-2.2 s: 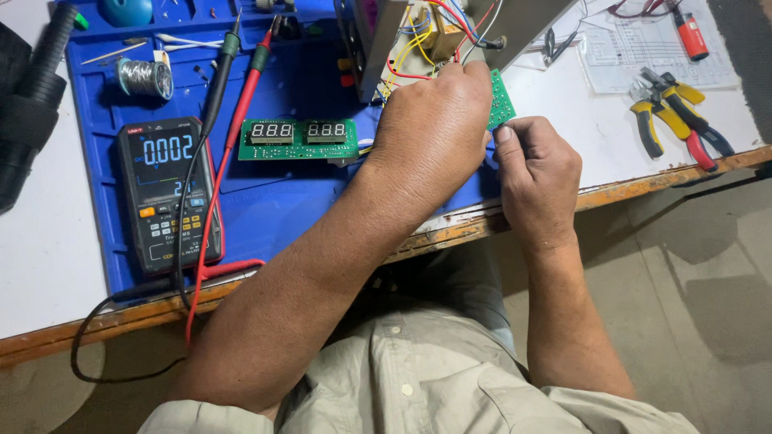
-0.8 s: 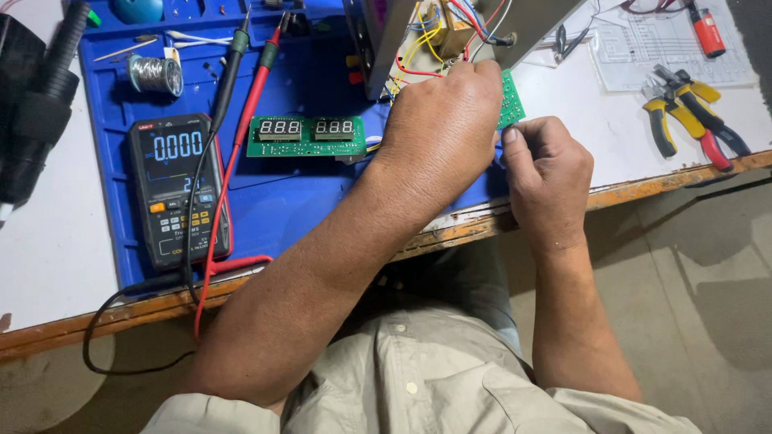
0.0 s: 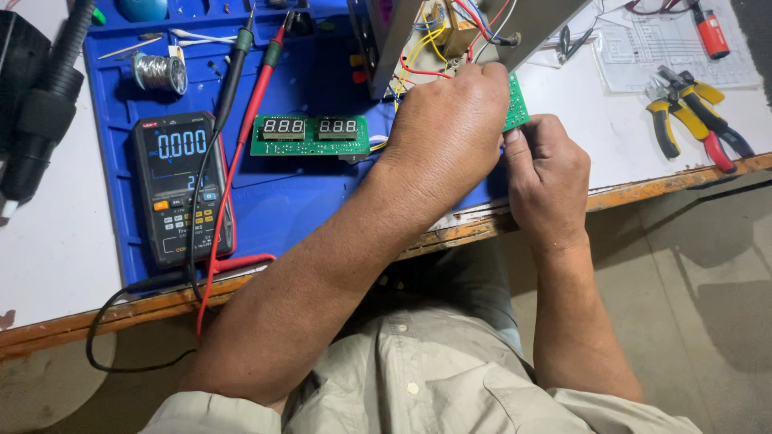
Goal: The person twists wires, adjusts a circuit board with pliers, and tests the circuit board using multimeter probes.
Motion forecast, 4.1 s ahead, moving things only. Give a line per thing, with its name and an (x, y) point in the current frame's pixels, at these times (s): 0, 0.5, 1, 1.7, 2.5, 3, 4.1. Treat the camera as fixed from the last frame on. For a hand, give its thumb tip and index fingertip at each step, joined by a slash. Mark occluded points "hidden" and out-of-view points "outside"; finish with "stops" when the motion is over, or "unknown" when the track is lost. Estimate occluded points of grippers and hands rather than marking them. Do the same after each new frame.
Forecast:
green circuit board with knob shafts: (514, 102) (513, 99) (503, 100) (497, 99) (499, 93) (507, 94) (509, 101)
yellow and black combination pliers: (688, 90) (688, 90) (688, 90) (694, 90) (543, 180) (537, 162) (535, 171)
left hand: (497, 131)/(491, 101) (489, 131)/(489, 101) (494, 142)/(478, 104) (495, 142)/(475, 101) (499, 136)/(473, 102) (497, 133)/(481, 105) (501, 141)/(483, 103)
right hand: (515, 135)/(513, 144) (517, 134)/(510, 140) (670, 123)/(686, 115) (686, 111)/(696, 85) (552, 205)/(528, 197) (545, 181)/(519, 181) (556, 186)/(521, 176)

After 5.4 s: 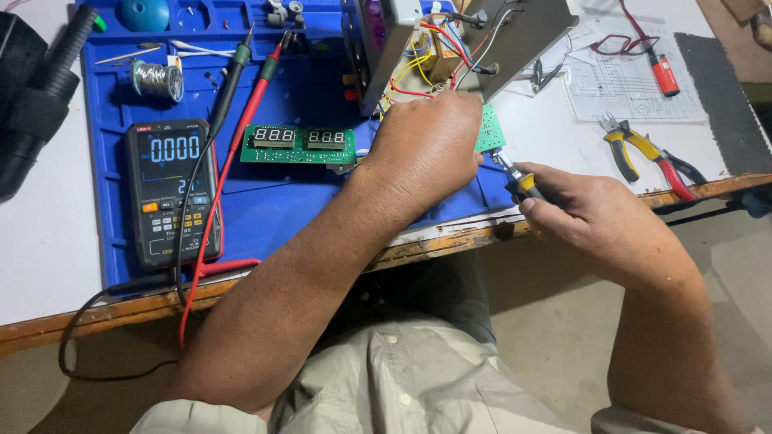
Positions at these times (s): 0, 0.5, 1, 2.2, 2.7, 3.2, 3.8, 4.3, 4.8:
yellow and black combination pliers: (521, 184) (516, 188) (514, 191) (516, 183) (512, 194) (557, 156) (554, 158) (554, 158) (548, 162)
right hand: (532, 211)/(509, 183) (529, 211)/(517, 205) (538, 204)/(489, 187) (526, 207)/(506, 181) (539, 207)/(492, 194) (557, 173)/(567, 144) (492, 162)/(498, 171) (494, 162)/(503, 188) (538, 191)/(559, 162)

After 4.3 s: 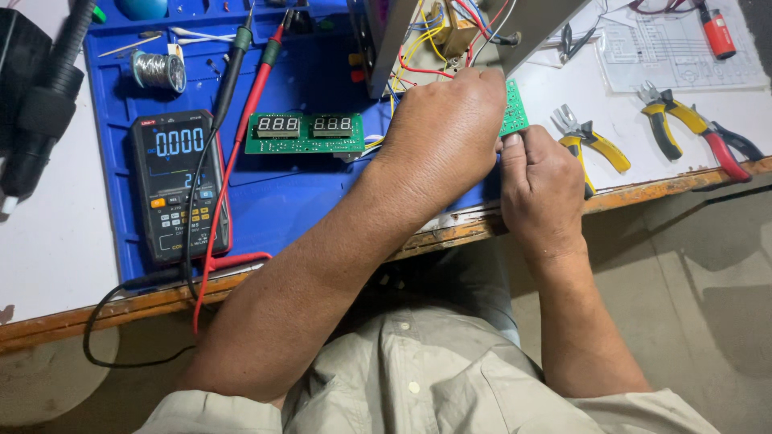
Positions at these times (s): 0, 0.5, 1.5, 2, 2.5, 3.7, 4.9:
yellow and black combination pliers: (581, 136) (576, 140) (536, 166) (534, 165) (530, 162) (540, 173) (539, 162)
right hand: (515, 142)/(525, 171) (564, 172)/(589, 139) (531, 199)/(531, 192) (524, 196)/(545, 218) (520, 192)/(538, 217) (560, 194)/(547, 206) (527, 198)/(537, 191)

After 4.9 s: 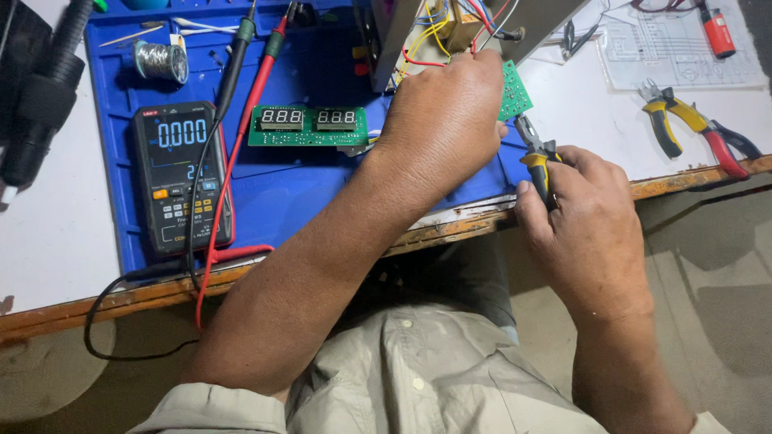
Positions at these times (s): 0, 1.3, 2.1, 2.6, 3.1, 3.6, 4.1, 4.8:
right hand: (526, 193)/(536, 186) (574, 180)/(533, 192) (515, 199)/(539, 185) (517, 193)/(532, 185) (519, 200)/(537, 174) (510, 199)/(528, 175) (515, 195)/(527, 180) (581, 172)/(528, 173)

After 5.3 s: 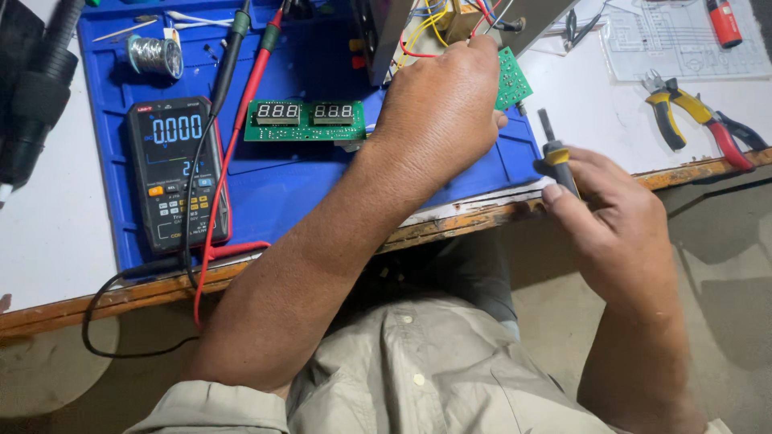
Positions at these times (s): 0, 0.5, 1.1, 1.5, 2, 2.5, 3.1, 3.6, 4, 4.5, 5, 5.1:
yellow and black combination pliers: (555, 152) (545, 137) (545, 135) (546, 136) (550, 130) (544, 137) (526, 150) (553, 143) (578, 118) (587, 115) stops
right hand: (555, 194)/(542, 180) (523, 196)/(549, 169) (522, 193)/(550, 162) (525, 190)/(551, 158) (532, 183)/(556, 155) (523, 187)/(548, 157) (493, 207)/(521, 195) (536, 193)/(555, 163) (573, 141)/(584, 118) (506, 129)/(528, 159) (517, 128)/(522, 154) (518, 129)/(525, 158)

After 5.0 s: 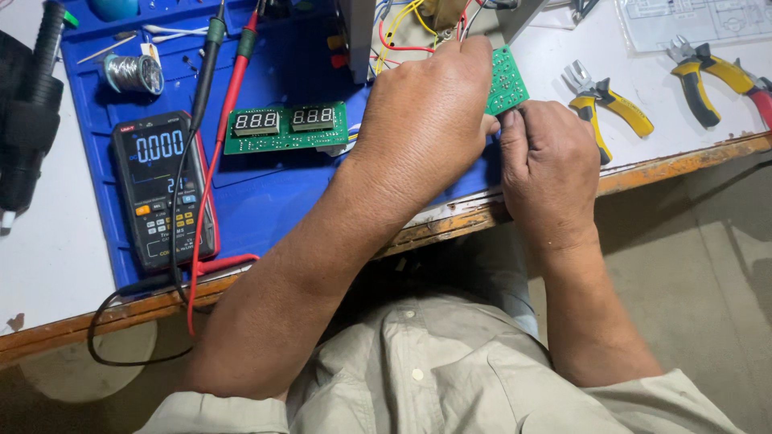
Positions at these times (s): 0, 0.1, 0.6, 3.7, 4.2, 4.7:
green circuit board with knob shafts: (503, 82) (503, 84) (504, 98) (453, 111) stops
right hand: (511, 120)/(519, 147) (513, 121)/(523, 151) (508, 140)/(516, 142) (515, 144)/(512, 146) (515, 141)/(512, 143) (518, 140)/(522, 125)

